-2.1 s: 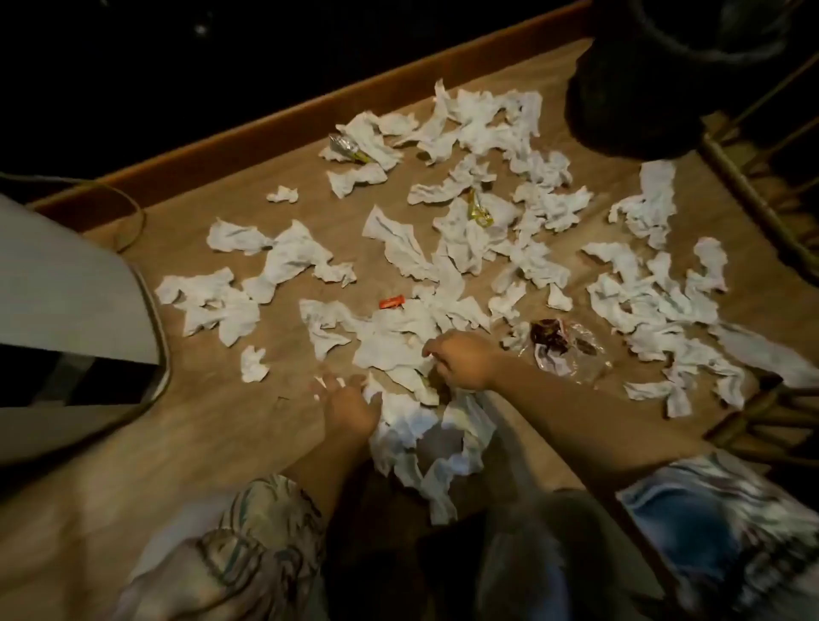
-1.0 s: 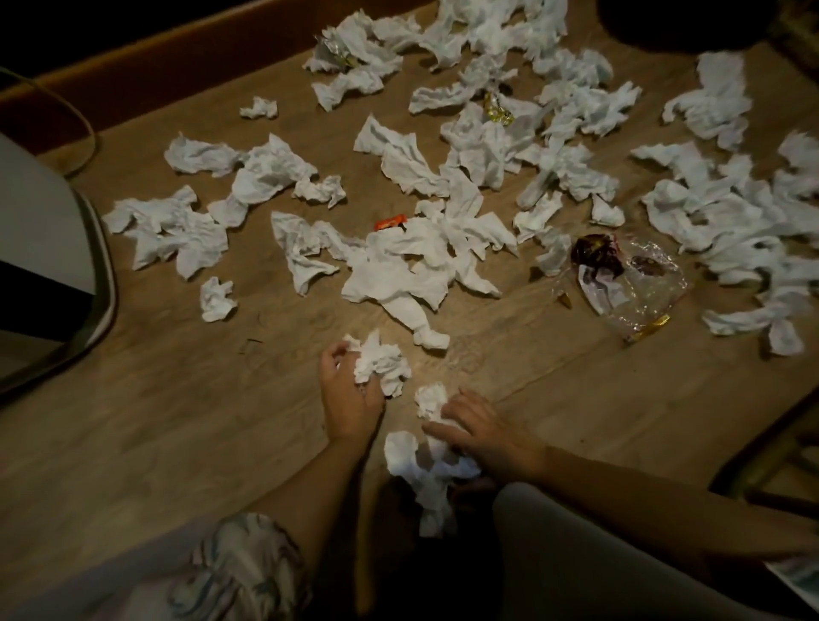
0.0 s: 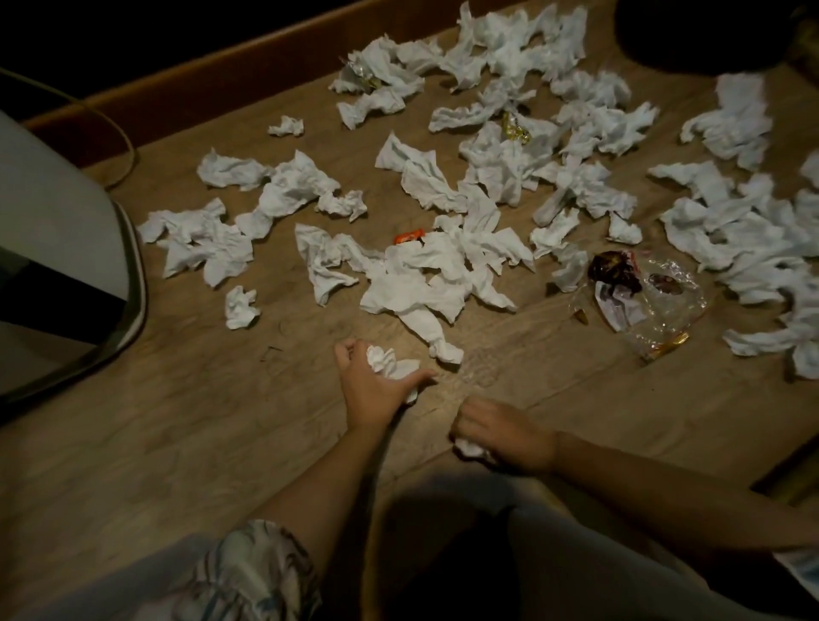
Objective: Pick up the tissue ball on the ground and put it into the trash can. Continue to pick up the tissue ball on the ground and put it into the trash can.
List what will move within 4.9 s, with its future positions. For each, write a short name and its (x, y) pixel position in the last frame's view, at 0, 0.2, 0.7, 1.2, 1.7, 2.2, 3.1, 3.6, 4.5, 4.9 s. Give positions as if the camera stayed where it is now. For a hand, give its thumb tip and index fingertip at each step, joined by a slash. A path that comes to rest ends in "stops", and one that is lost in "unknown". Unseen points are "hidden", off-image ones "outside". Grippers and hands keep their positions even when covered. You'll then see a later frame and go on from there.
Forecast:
crumpled white tissue wad: (390, 368) (388, 265) outside hidden hidden hidden outside outside hidden hidden
crumpled white tissue wad: (471, 448) (471, 287) hidden hidden hidden hidden outside outside hidden hidden
left hand: (435, 368)/(383, 350) (421, 267)/(390, 257) outside unknown
right hand: (462, 451)/(452, 437) (464, 296)/(456, 280) outside unknown

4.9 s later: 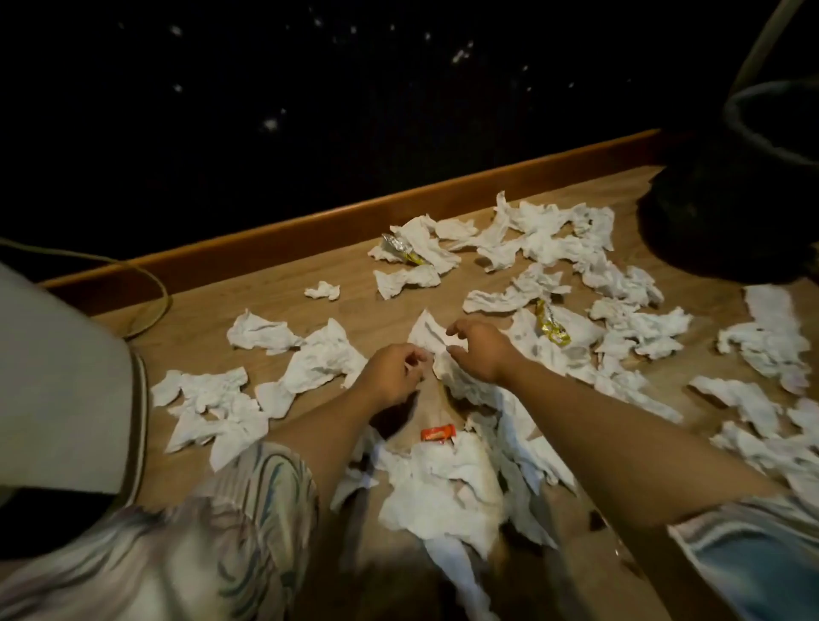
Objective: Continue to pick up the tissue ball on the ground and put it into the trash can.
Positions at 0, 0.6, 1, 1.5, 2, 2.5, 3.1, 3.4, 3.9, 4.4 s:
bunch of white tissues: (358, 467) (358, 467) (381, 484) (387, 456) (360, 453) (417, 501) (522, 343) (635, 245) outside outside
bunch of white tissues: (461, 484) (471, 489) (491, 498) (521, 433) (499, 473) (513, 505) (615, 351) (710, 269) outside outside
left hand: (420, 369)/(426, 359) (491, 584)/(446, 469) (421, 539)/(421, 503) (400, 438)/(401, 464) (387, 475)/(369, 446) (421, 508)/(417, 474) (539, 344)/(528, 326) (658, 265)/(641, 249) outside/(757, 70) (818, 115)/(784, 97)
right hand: (448, 347)/(448, 332) (464, 513)/(461, 441) (470, 516)/(466, 477) (539, 432)/(534, 424) (483, 500)/(506, 461) (507, 513)/(504, 487) (591, 342)/(606, 352) (686, 268)/(698, 261) outside outside

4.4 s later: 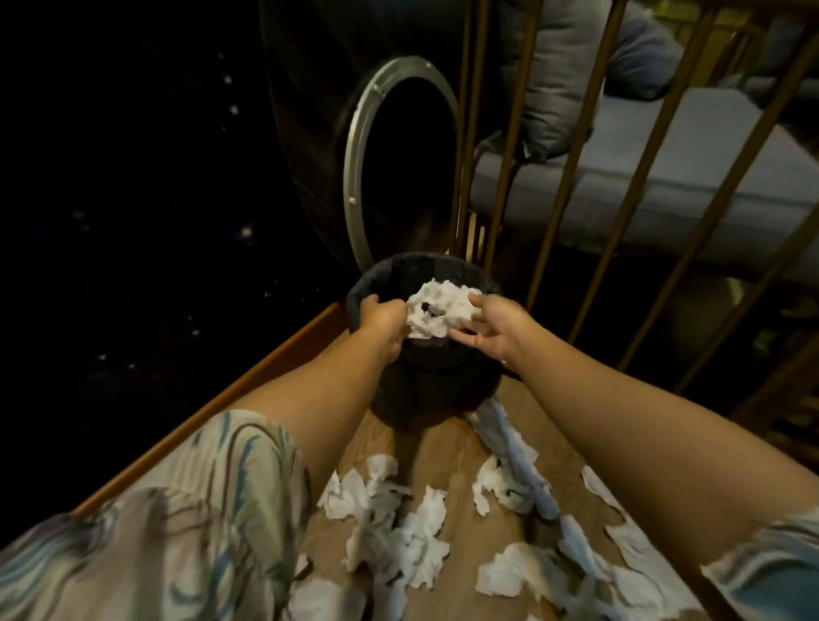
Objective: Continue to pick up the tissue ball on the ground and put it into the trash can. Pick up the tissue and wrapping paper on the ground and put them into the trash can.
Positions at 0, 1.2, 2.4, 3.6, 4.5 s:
bunch of white tissues: outside outside outside outside (173, 587)
left hand: (403, 309)/(377, 294) outside outside outside outside
right hand: (466, 300)/(467, 299) outside outside outside outside

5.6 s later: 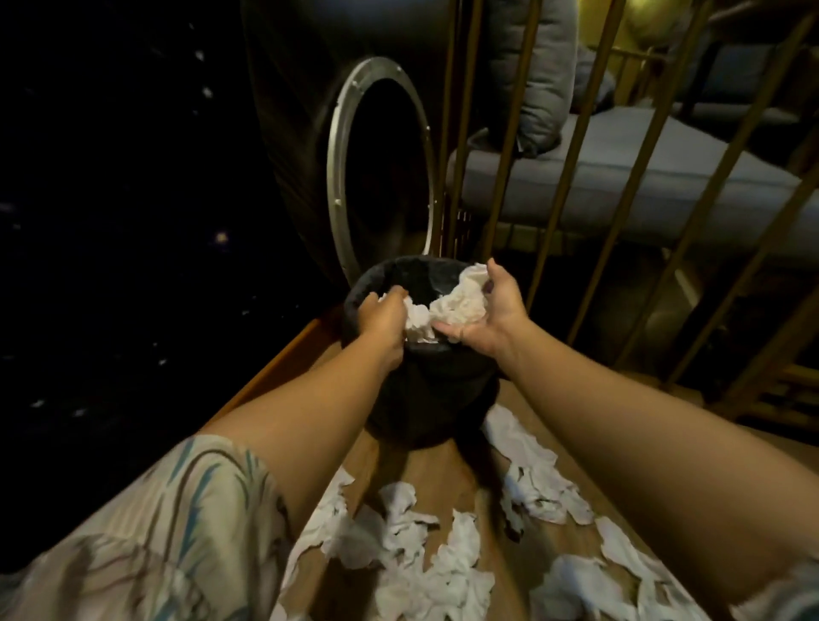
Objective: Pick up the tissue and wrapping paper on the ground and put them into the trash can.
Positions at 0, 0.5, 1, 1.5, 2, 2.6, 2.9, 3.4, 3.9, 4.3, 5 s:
small white tissue scraps: outside outside outside outside outside outside outside outside outside (511, 601) (377, 334)
clear and brown plastic wrapper: outside outside outside outside outside outside outside outside outside outside (483, 334)
left hand: (404, 294)/(392, 291) (434, 341)/(434, 328) (616, 614)/(615, 609) outside outside outside outside outside outside (511, 565)/(509, 581) (369, 295)/(394, 316)
right hand: (481, 263)/(455, 280) (498, 343)/(488, 343) outside outside outside outside outside outside outside outside (497, 268)/(483, 313)

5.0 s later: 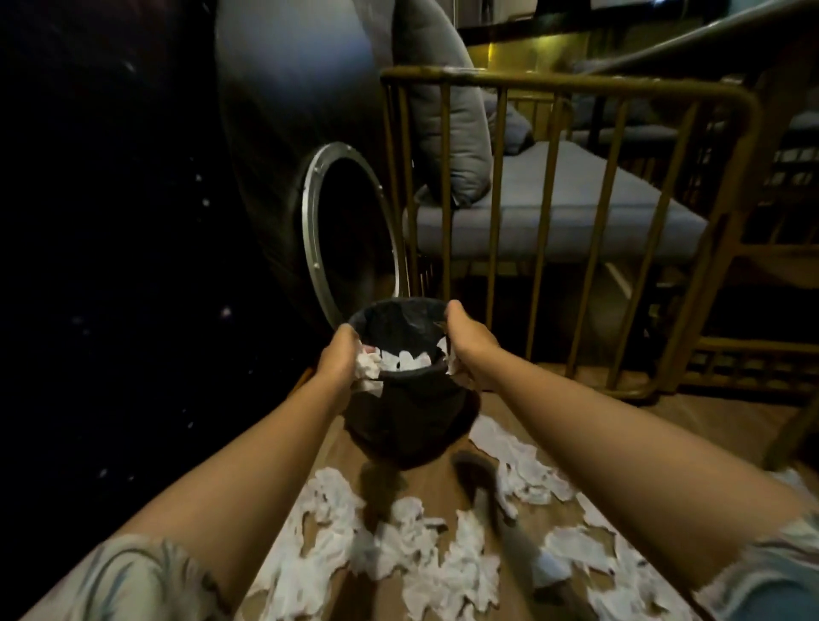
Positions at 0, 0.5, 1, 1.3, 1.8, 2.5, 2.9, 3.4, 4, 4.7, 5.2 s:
small white tissue scraps: (367, 366) (377, 328) (384, 359) (384, 359) hidden hidden hidden hidden hidden hidden hidden
clear and brown plastic wrapper: (448, 352) (426, 320) (404, 358) (404, 358) (404, 358) hidden hidden hidden hidden hidden hidden
left hand: (357, 338)/(378, 350) (380, 338)/(370, 320) (385, 358)/(378, 318) (368, 386)/(372, 359) (350, 503)/(357, 493) outside outside outside outside outside outside
right hand: (449, 302)/(447, 337) (409, 309)/(429, 320) (407, 337)/(407, 324) (417, 359)/(410, 353) (411, 497)/(402, 500) outside outside outside outside outside outside

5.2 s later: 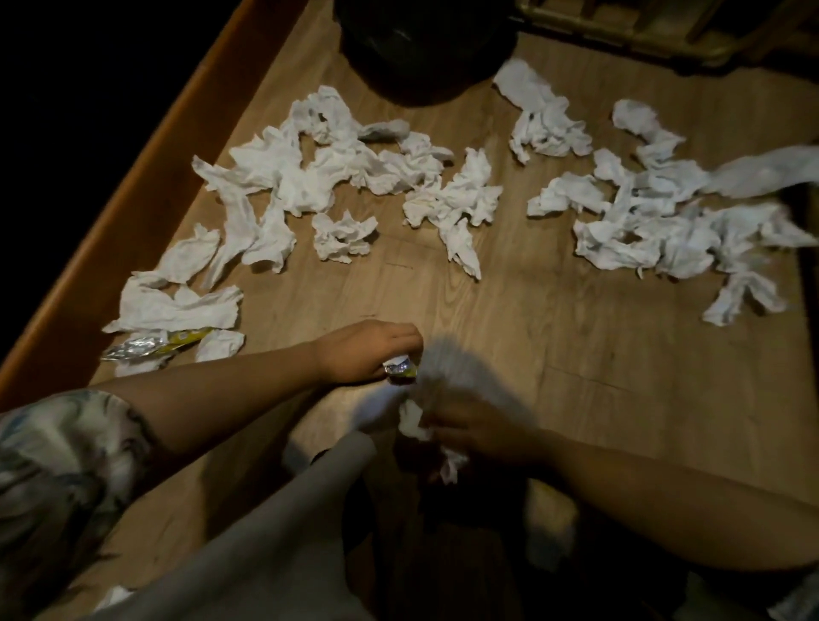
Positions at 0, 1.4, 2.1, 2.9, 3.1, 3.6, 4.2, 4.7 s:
yellow foil wrapper with tissue: (401, 368) outside outside outside outside hidden hidden hidden
bunch of white tissues: (429, 435) outside outside outside outside hidden hidden hidden
crumpled white tissue pieces: (133, 619) (133, 619) (133, 619) (133, 619) (133, 619) (133, 619) (173, 483) (158, 477)
crumpled white tissue strip: (219, 346) (219, 346) (219, 346) (219, 346) (219, 346) (219, 346) (222, 393) (173, 315)
left hand: (414, 371)/(416, 356) outside outside outside (92, 110)/(128, 141) (64, 471)/(55, 477) (92, 537)/(69, 507) (141, 459)/(95, 487)
right hand: (431, 429)/(414, 418) outside outside outside (145, 56)/(194, 102) (137, 345)/(134, 346) (193, 408)/(187, 407) (119, 346)/(122, 284)

